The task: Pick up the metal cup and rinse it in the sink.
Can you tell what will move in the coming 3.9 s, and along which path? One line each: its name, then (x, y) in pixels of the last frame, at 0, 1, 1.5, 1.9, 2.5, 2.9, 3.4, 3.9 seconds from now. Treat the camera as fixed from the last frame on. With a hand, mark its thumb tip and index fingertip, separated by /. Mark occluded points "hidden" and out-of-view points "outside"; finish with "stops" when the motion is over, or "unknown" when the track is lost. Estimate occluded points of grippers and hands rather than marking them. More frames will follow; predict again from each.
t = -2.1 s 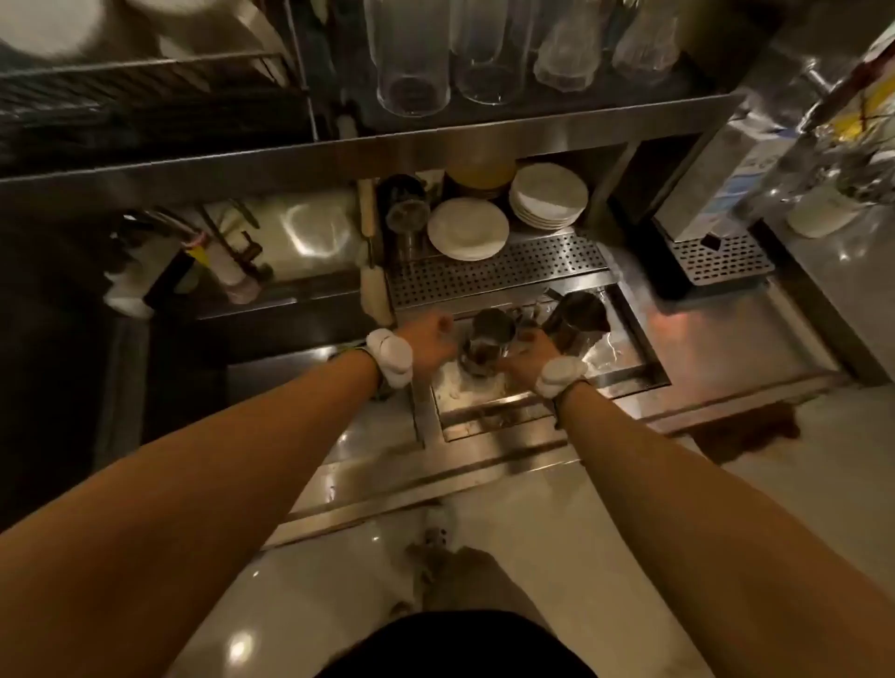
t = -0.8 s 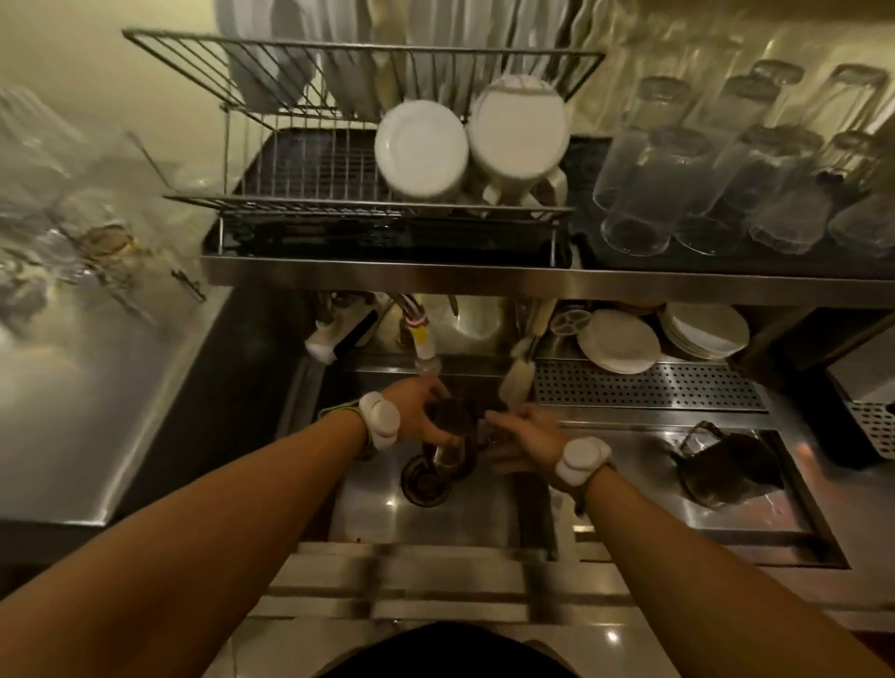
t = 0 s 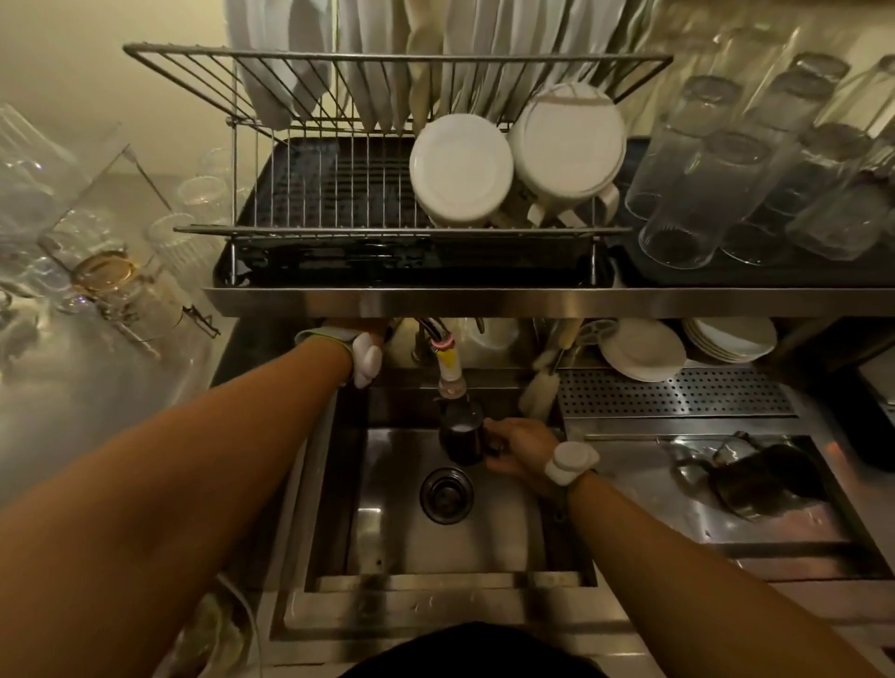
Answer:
right hand: (482, 426)/(487, 436) (480, 413)/(484, 426) (476, 417)/(482, 431) (479, 418)/(486, 435) (479, 430)/(477, 438) (476, 426)/(475, 442) stops

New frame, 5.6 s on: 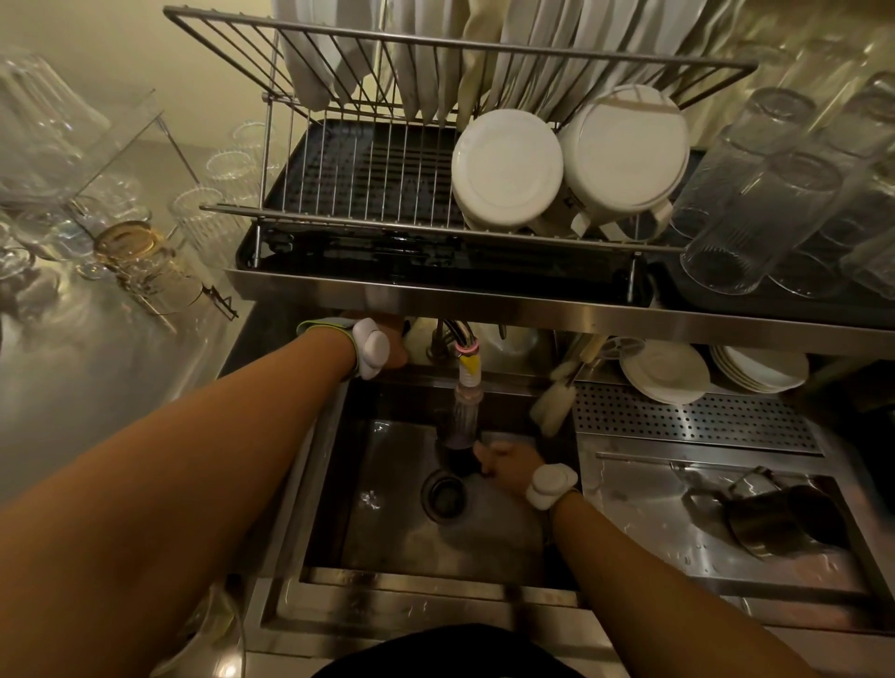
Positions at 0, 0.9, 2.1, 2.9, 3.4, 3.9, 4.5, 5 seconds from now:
small steel cup with handle: (460, 446) (460, 443) (464, 435) (465, 450) (455, 455) (439, 442) (468, 445) (471, 441)
left hand: (395, 356)/(387, 352) (393, 355)/(392, 349) (374, 389)/(371, 374) (360, 423)/(345, 417) (352, 456)/(335, 453) (354, 450)/(335, 445) (357, 447)/(338, 447) (358, 433)/(342, 436)
right hand: (478, 445)/(483, 471) (487, 432)/(491, 452) (486, 425)/(494, 449) (488, 437)/(490, 462) (488, 436)/(488, 457) (472, 448)/(464, 450) (484, 445)/(489, 461) (491, 431)/(494, 445)

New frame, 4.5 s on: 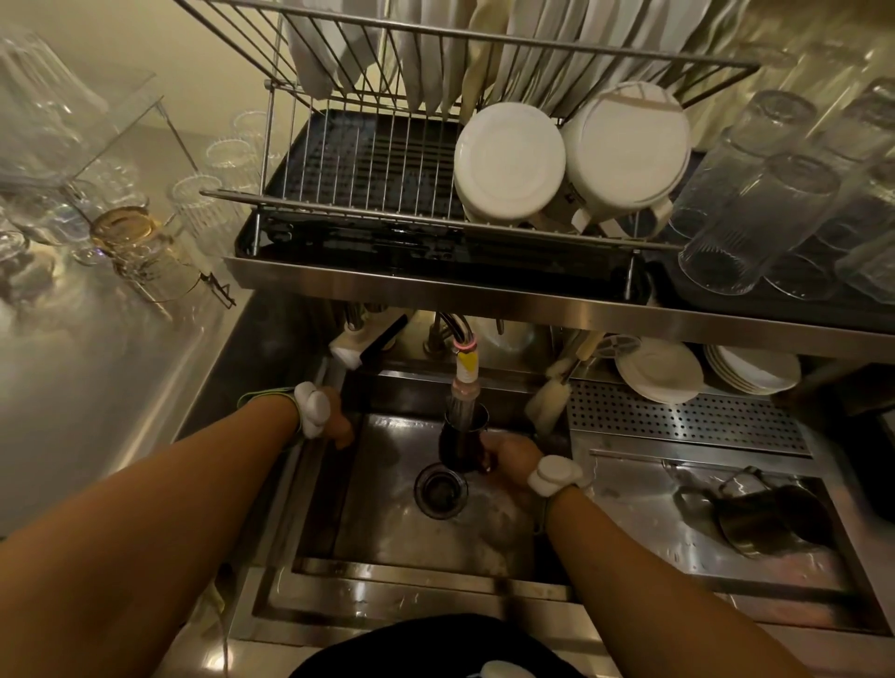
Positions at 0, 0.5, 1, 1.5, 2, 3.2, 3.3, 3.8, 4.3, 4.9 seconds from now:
small steel cup with handle: (463, 439) (466, 435) (458, 438) (456, 434) (458, 439) (457, 451) (452, 449) (424, 437) (453, 441) (461, 437)
right hand: (479, 439)/(483, 455) (486, 426)/(489, 439) (482, 427)/(484, 443) (479, 423)/(479, 436) (482, 431)/(485, 444) (484, 432)/(485, 444) (487, 431)/(481, 452) (459, 442)/(445, 449) (482, 434)/(478, 446) (481, 427)/(484, 442)

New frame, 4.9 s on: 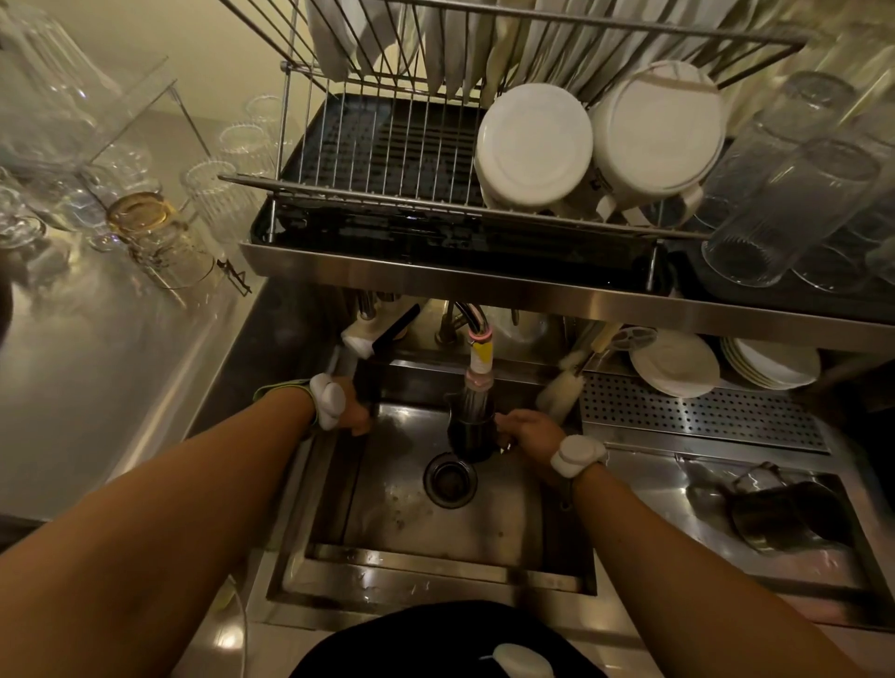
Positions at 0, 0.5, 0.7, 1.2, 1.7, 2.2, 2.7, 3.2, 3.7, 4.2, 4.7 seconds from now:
small steel cup with handle: (473, 428) (478, 417) (468, 416) (475, 421) (458, 438) (421, 432) (476, 414) (473, 408) (480, 408) (475, 415) (457, 405)
left hand: (368, 424)/(356, 424) (366, 430)/(349, 422) (367, 427)/(353, 425) (366, 428)/(349, 430) (365, 429)/(350, 426) (363, 427)/(353, 425) (444, 411)/(437, 410) (467, 398)/(451, 388) (473, 411)/(464, 382) (466, 382)/(462, 403) (440, 372)/(437, 372)
right hand: (492, 418)/(496, 433) (498, 411)/(501, 427) (493, 414)/(497, 429) (499, 416)/(501, 433) (488, 430)/(483, 440) (451, 445)/(432, 449) (503, 429)/(482, 427) (501, 415)/(485, 412) (505, 389)/(486, 407) (499, 398)/(481, 408) (481, 397)/(476, 382)

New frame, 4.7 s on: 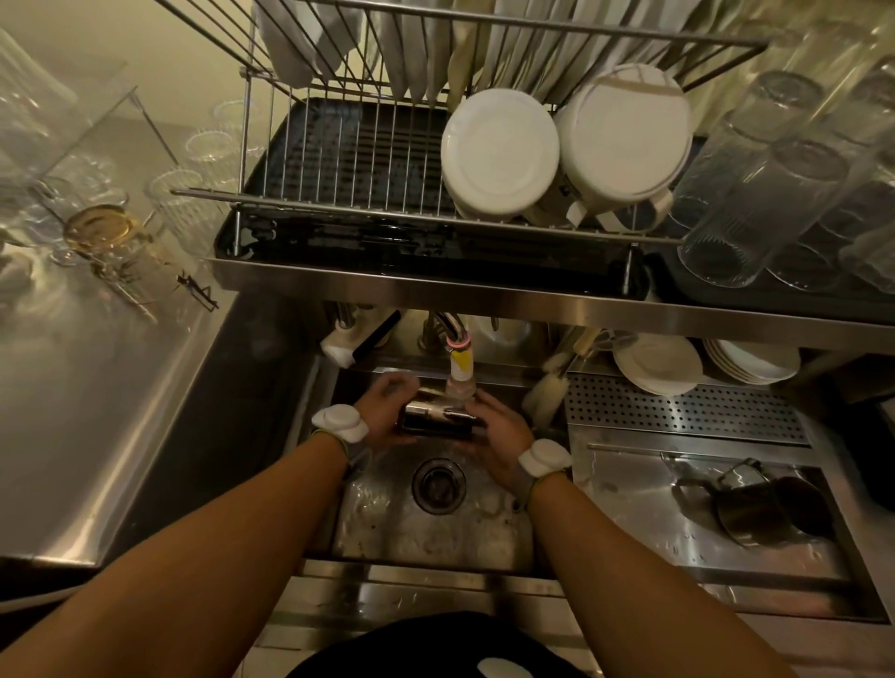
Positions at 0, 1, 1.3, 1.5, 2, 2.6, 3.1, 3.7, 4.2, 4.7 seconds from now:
small steel cup with handle: (439, 414) (447, 418) (455, 421) (464, 430) (460, 430) (463, 431) (464, 432) (468, 418) (458, 422) (477, 440)
left hand: (421, 381)/(418, 380) (432, 386)/(433, 410) (436, 396)/(439, 423) (445, 412)/(445, 425) (438, 405)/(441, 419) (446, 404)/(441, 400) (446, 406)/(442, 408) (452, 450)/(444, 400) (457, 464)/(450, 406) (445, 469)/(426, 412)
right hand: (464, 404)/(458, 389) (460, 417)/(461, 412) (476, 411)/(473, 402) (485, 407)/(482, 404) (478, 426)/(480, 408) (493, 404)/(475, 407) (475, 435)/(471, 421) (469, 439)/(485, 410) (444, 444)/(469, 408) (480, 441)/(476, 438)

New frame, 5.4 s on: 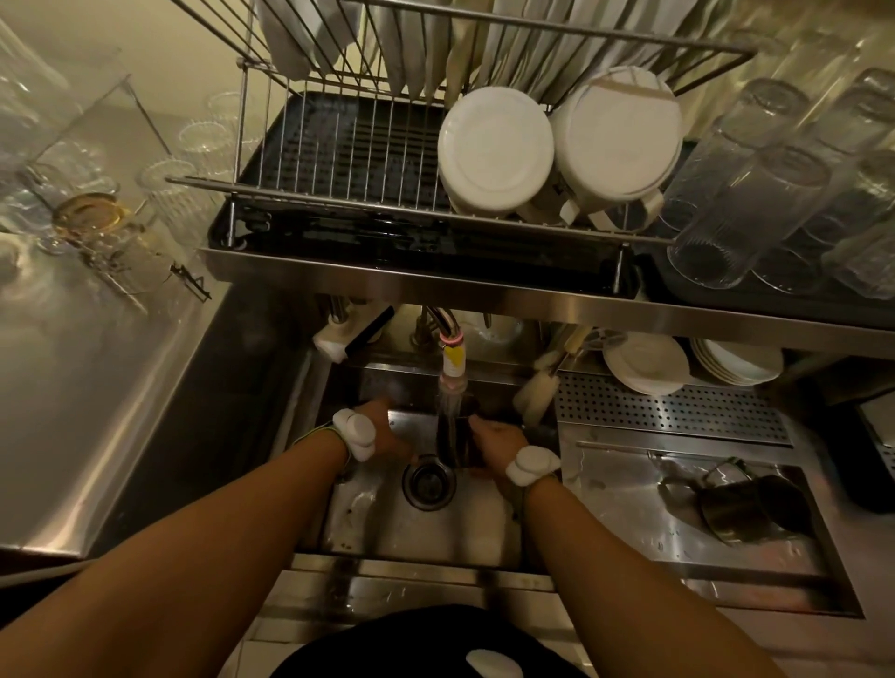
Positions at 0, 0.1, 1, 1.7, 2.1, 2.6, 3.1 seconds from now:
small steel cup with handle: (454, 438) (449, 445) (447, 447) (451, 407) (448, 407) (449, 434) (456, 437)
left hand: (415, 461)/(400, 419) (420, 460)/(405, 423) (417, 461)/(397, 417) (461, 432)/(449, 393) (441, 428)/(441, 391) (404, 415)/(403, 414) (396, 415)/(393, 412)
right hand: (462, 423)/(462, 443) (459, 427)/(460, 446) (465, 428)/(461, 444) (471, 429)/(452, 424) (472, 430)/(455, 421) (464, 423)/(458, 427) (471, 422)/(467, 431)

